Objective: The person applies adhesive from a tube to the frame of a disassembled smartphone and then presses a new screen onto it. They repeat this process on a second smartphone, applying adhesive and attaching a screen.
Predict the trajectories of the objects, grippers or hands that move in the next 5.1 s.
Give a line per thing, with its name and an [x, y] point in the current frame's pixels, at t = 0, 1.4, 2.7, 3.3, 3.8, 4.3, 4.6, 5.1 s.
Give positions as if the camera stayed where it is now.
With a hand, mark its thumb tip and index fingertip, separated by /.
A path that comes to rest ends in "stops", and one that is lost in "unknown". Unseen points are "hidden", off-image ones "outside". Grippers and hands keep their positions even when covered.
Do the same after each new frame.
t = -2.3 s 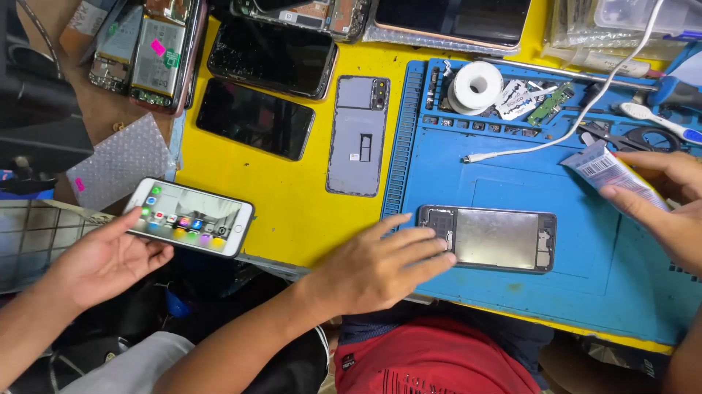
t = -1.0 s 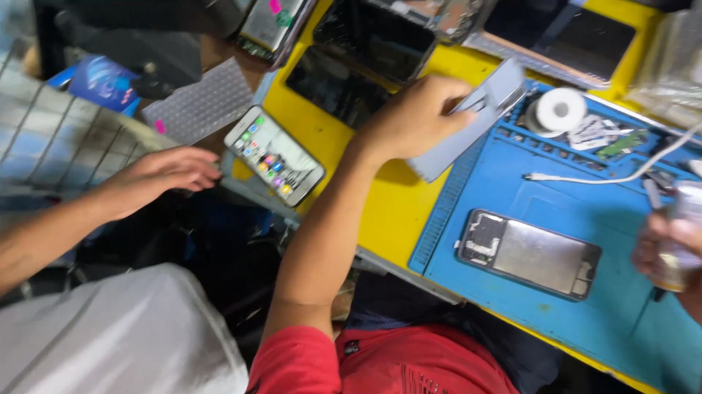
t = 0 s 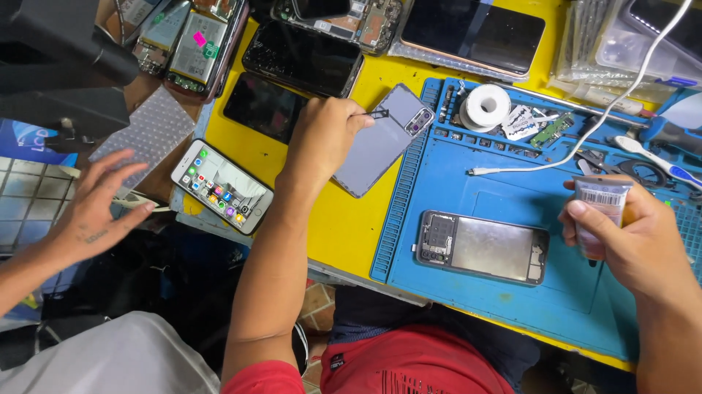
adhesive tube: [599, 214] [616, 194] [553, 151] [553, 144] [552, 149] [572, 146] [594, 150] [606, 148]
black tube cap with pin: [592, 262] [562, 208] [468, 139] [466, 139] [458, 147] [452, 136] [448, 130] [448, 121]
SIM card tray: [377, 113] hidden hidden hidden hidden [454, 158] stops
left hand: [373, 120]/[362, 127] [472, 163]/[471, 158] [463, 143]/[467, 129] [468, 142]/[471, 126] [471, 160]/[466, 139] [453, 133]/[448, 149] [462, 137]/[461, 120] [448, 125]/[456, 110]
right hand: [571, 205]/[576, 198] [624, 192]/[617, 165] [522, 151]/[534, 134] [521, 150]/[528, 129] [521, 152]/[528, 135] [553, 145]/[553, 129] [581, 147]/[585, 128] [604, 142]/[598, 129]

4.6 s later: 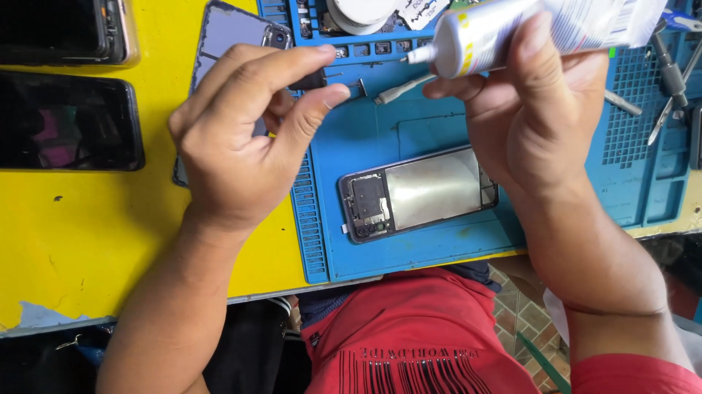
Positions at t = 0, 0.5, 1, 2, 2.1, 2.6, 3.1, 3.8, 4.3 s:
adhesive tube: [543, 27] [562, 21] [572, 14] [445, 169] [445, 172] [432, 172] [429, 181] [432, 196] [424, 208]
black tube cap with pin: [310, 80] [302, 64] [301, 58] [311, 153] [315, 157] [322, 148] [329, 137] stops
left hand: [339, 85]/[324, 53] [306, 74]/[307, 35] [300, 67]/[305, 30] [325, 156]/[332, 141] [326, 165]/[334, 152] [274, 88]/[268, 77] [340, 153]/[332, 138] [339, 154]/[336, 144] [338, 154]/[335, 144]
right hand: [527, 32]/outside [563, 13]/outside [576, 8]/outside [404, 189]/[411, 156] [406, 190]/[413, 156] [391, 185]/[392, 158] [389, 192]/[387, 167] [394, 213]/[396, 181] [384, 226]/[386, 194]

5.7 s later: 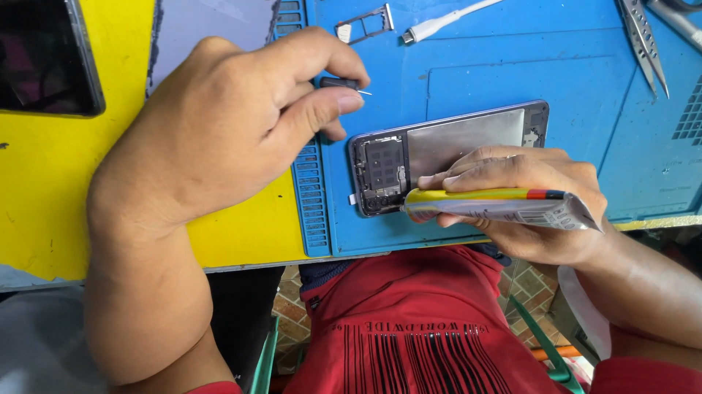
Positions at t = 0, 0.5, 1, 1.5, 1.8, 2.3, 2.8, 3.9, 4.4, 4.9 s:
adhesive tube: [501, 207] [540, 204] [587, 198] [633, 197] [654, 195] [673, 187] [689, 157] outside [682, 85] [646, 78]
black tube cap with pin: [340, 84] [330, 73] [326, 69] [327, 70] [327, 70] [325, 68] [329, 70] stops
left hand: [351, 106]/[355, 88] [345, 88]/[348, 70] [344, 85]/[347, 62] [342, 75]/[348, 63] [342, 77]/[347, 64] [342, 75]/[344, 66] [347, 82]/[349, 66] [339, 91]/[347, 66] stops
right hand: [467, 209]/[455, 179] [496, 203]/[492, 176] [529, 203]/[537, 169] [558, 202]/[577, 171] [573, 199]/[602, 169] [594, 187]/[617, 160] [610, 158]/[632, 134] [626, 100]/[664, 74] [593, 99]/[628, 70] [552, 99]/[570, 80]

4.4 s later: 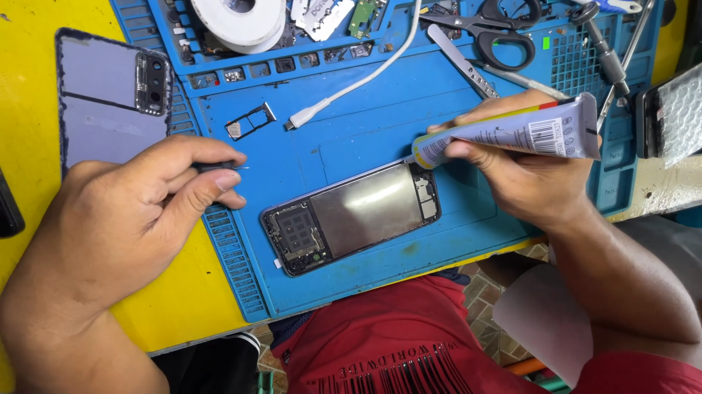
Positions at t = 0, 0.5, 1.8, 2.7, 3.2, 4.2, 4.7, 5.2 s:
adhesive tube: [508, 132] [466, 137] [333, 148] [270, 169] [271, 187] [298, 231] [479, 21] [351, 74]
black tube cap with pin: [215, 166] [214, 165] [163, 153] [156, 149] [159, 152] [156, 149] [315, 167] [381, 127]
left hand: [222, 181]/[230, 157] [223, 180]/[230, 159] [179, 164]/[182, 147] [173, 161]/[170, 144] [178, 163]/[171, 150] [176, 160]/[177, 143] [350, 186]/[344, 146] [394, 145]/[394, 125]
right hand: [449, 149]/[468, 123] [405, 160]/[415, 143] [291, 177]/[294, 184] [236, 203]/[238, 201] [243, 215]/[242, 218] [267, 288]/[265, 273] [486, 30]/[437, 2] [432, 102]/[379, 80]

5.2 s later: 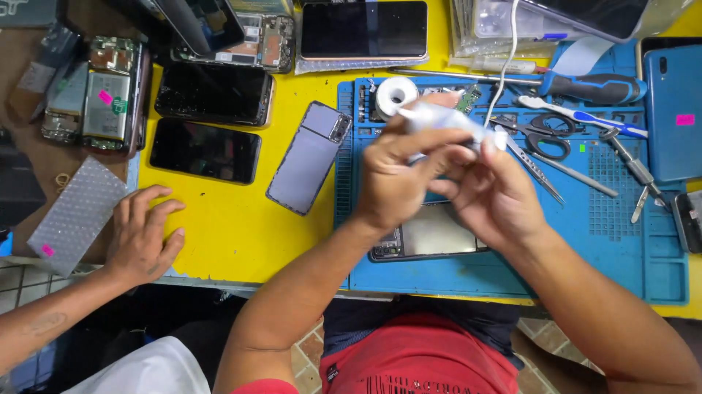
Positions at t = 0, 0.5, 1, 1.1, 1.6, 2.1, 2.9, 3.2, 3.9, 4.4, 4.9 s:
adhesive tube: [448, 123] [414, 141] [347, 132] [349, 135] [414, 190] [414, 191] [406, 210] [405, 212] [486, 129] [505, 174] [505, 174]
black tube cap with pin: [458, 150] [489, 143] [518, 136] [506, 139] [464, 181] [458, 183] hidden hidden hidden [563, 194] [563, 194]
left hand: [461, 152]/[462, 135] [451, 176]/[442, 171] [389, 137]/[366, 164] [384, 139]/[364, 168] [438, 190]/[417, 213] [442, 194]/[418, 213] [439, 227]/[401, 235] [441, 238]/[397, 239] [392, 175]/[402, 170] [403, 142]/[392, 153] [468, 116]/[462, 127]
right hand: [485, 144]/[460, 134] [447, 183]/[449, 170] [519, 131]/[524, 123] [512, 135]/[518, 126] [466, 177]/[467, 163] [461, 179]/[462, 165] [436, 200]/[456, 214] [435, 194]/[452, 229] [582, 128]/[553, 159] [606, 176]/[606, 180] [629, 166]/[636, 154]

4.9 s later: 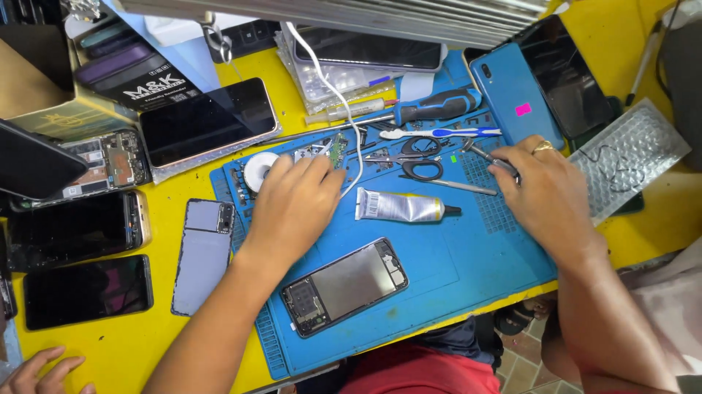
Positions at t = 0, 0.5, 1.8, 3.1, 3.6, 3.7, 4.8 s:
gray metal precision screwdriver: [497, 163] [523, 161] [535, 154] [515, 180] [365, 274] [337, 295] [325, 351]
left hand: [332, 176]/[332, 186] [341, 173]/[345, 187] [352, 164]/[345, 158] [300, 218]/[298, 221] [287, 312]/[284, 311] [290, 315]/[288, 313] [301, 334]/[309, 326]
right hand: [494, 167]/[496, 153] [512, 157]/[523, 146] [525, 154]/[541, 145] [530, 188]/[503, 166] [360, 289]/[373, 244] [344, 311]/[342, 272] [329, 365]/[307, 360]

